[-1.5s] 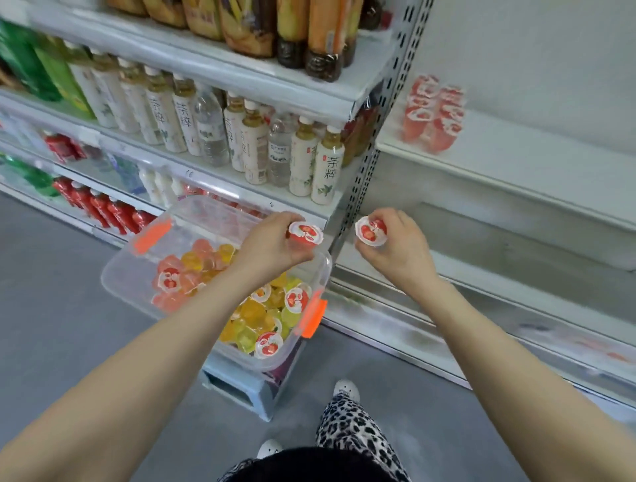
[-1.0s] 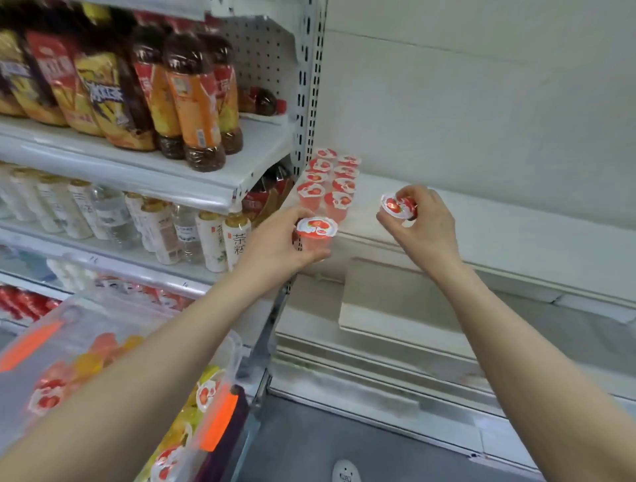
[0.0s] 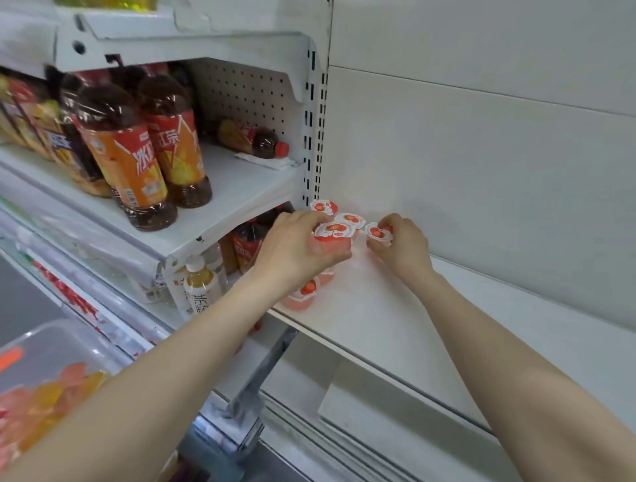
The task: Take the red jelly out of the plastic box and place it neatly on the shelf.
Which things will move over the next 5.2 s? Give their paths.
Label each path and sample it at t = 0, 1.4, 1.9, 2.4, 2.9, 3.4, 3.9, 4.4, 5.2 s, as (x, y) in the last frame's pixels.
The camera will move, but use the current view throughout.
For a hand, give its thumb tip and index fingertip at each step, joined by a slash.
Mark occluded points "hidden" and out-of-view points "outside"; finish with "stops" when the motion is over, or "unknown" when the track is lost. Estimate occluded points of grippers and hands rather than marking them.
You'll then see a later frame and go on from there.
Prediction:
red jelly cup: (334, 236) (371, 252) stops
red jelly cup: hidden hidden hidden hidden hidden hidden (55, 402) (56, 411) (80, 415)
left hand: (351, 249)/(332, 217) (374, 257)/(362, 229) (263, 303)/(262, 267) (14, 440)/(24, 405) outside outside outside/(3, 399) outside outside
right hand: (370, 242)/(381, 229) (422, 255)/(418, 225) (343, 307)/(345, 265) (108, 462)/(114, 417) (73, 462)/(74, 428) (30, 420)/outside (69, 412)/(47, 386) (53, 430)/(55, 392) (67, 438)/(80, 394)

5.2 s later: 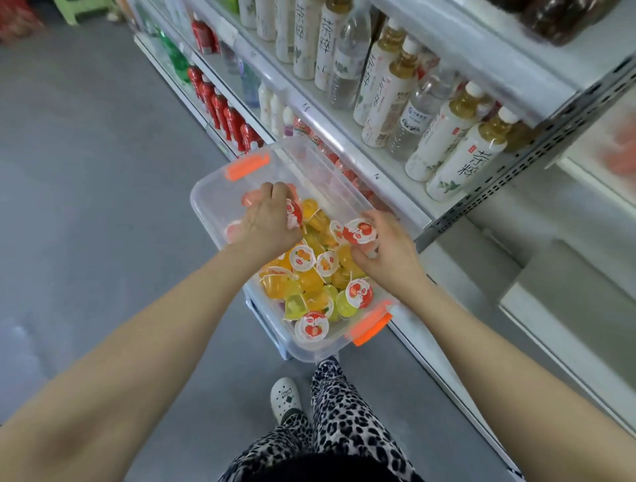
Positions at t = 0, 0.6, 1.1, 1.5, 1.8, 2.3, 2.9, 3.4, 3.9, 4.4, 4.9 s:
red jelly cup: (360, 233) outside outside outside outside outside stops
red jelly cup: (291, 214) (510, 260) outside outside outside outside outside stops
red jelly cup: hidden hidden hidden hidden hidden hidden hidden hidden (252, 199) (252, 199) (266, 207)
left hand: (295, 230)/(288, 197) (517, 287)/(532, 239) outside outside outside outside outside (334, 218)/(336, 194) (245, 228)/(248, 213) (249, 216)/(256, 198) (250, 201)/(259, 192)
right hand: (354, 247)/(361, 215) outside outside outside outside outside outside (458, 246)/(466, 217) (312, 218)/(295, 197) (306, 212)/(294, 204) (315, 244)/(318, 215)

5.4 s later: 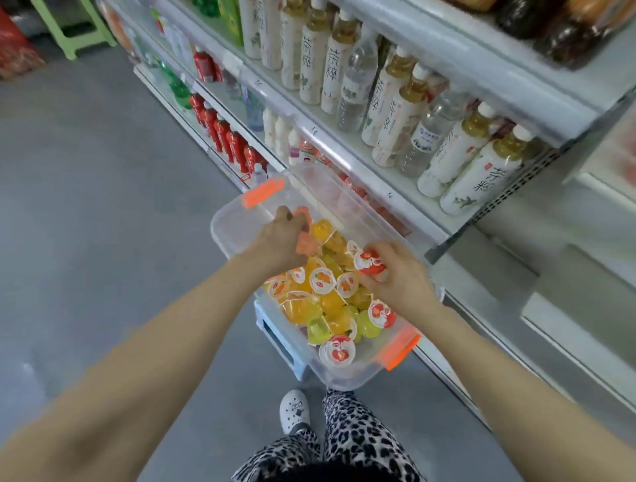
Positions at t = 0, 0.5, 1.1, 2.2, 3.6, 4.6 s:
red jelly cup: (370, 262) (576, 294) outside outside stops
red jelly cup: (305, 244) (446, 279) outside outside outside outside
left hand: (306, 257)/(306, 229) (459, 308)/(458, 266) outside outside outside (322, 303)/(319, 276)
right hand: (361, 277)/(366, 253) (547, 298)/(572, 273) outside outside outside (409, 329)/(404, 299)

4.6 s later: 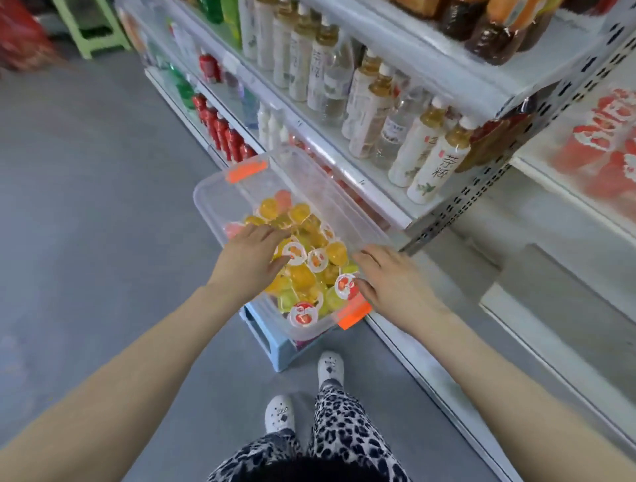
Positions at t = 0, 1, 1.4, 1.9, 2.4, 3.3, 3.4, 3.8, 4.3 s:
red jelly cup: hidden (245, 231) (295, 223) (302, 232) (344, 226) outside outside outside outside
red jelly cup: hidden (227, 218) (242, 218) (261, 219) (280, 221) (569, 238) (615, 239) outside outside
left hand: (285, 260)/(284, 237) (226, 221)/(220, 214) (245, 224)/(246, 214) (238, 233)/(239, 221) (278, 234)/(273, 207) (574, 262)/(571, 220) (614, 262)/(616, 222) outside outside
right hand: (360, 287)/(358, 260) (240, 237)/(238, 224) (290, 223)/(288, 212) (299, 230)/(294, 224) (331, 230)/(341, 207) outside outside outside outside

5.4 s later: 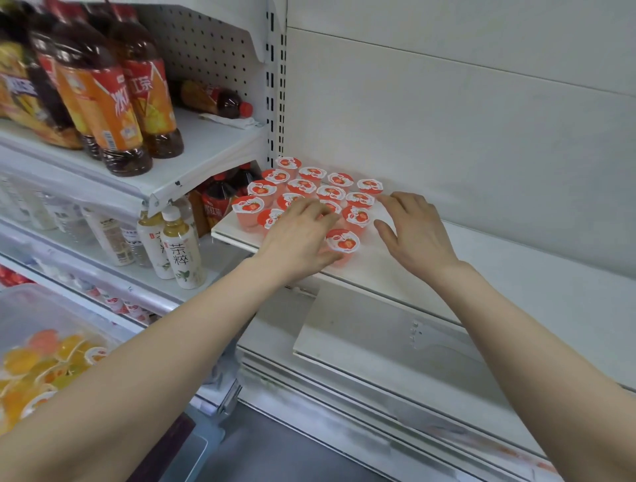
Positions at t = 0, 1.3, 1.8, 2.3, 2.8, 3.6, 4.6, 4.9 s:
red jelly cup: hidden (110, 420) (104, 384) (111, 358) (116, 359) (342, 260) (399, 201) (398, 196)
red jelly cup: outside outside outside outside (34, 405) (215, 261) (355, 177) (365, 177)
left hand: (339, 252)/(333, 219) outside (2, 431)/(17, 399) outside/(78, 480) (32, 424)/(60, 380) (237, 287)/(235, 241) (362, 188)/(345, 175) (374, 191)/(354, 173)
right hand: (381, 223)/(383, 201) (99, 424)/(93, 406) (82, 405)/(88, 383) (83, 370)/(97, 345) (88, 373)/(99, 343) (311, 273)/(332, 246) (393, 206)/(399, 196) (392, 202)/(397, 194)

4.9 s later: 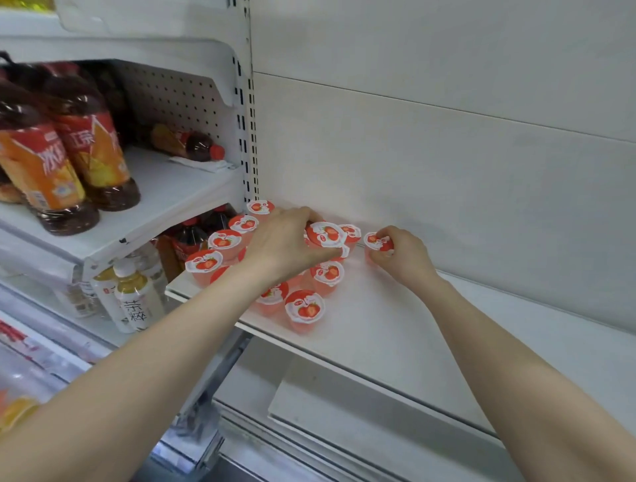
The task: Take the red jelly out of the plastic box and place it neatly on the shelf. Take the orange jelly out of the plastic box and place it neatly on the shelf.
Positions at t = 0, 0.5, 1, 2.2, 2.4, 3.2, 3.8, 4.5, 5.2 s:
red jelly cup: (325, 237) (377, 256) (372, 264) (266, 311) stops
red jelly cup: outside outside outside outside outside outside outside outside (33, 425)
left hand: (340, 249)/(321, 226) (380, 266)/(366, 249) (379, 277)/(365, 250) outside outside outside outside outside outside
right hand: (370, 251)/(377, 241) (410, 258)/(409, 232) (407, 255)/(406, 230) (82, 397)/(108, 349) outside/(15, 422) outside outside outside outside/(21, 426)

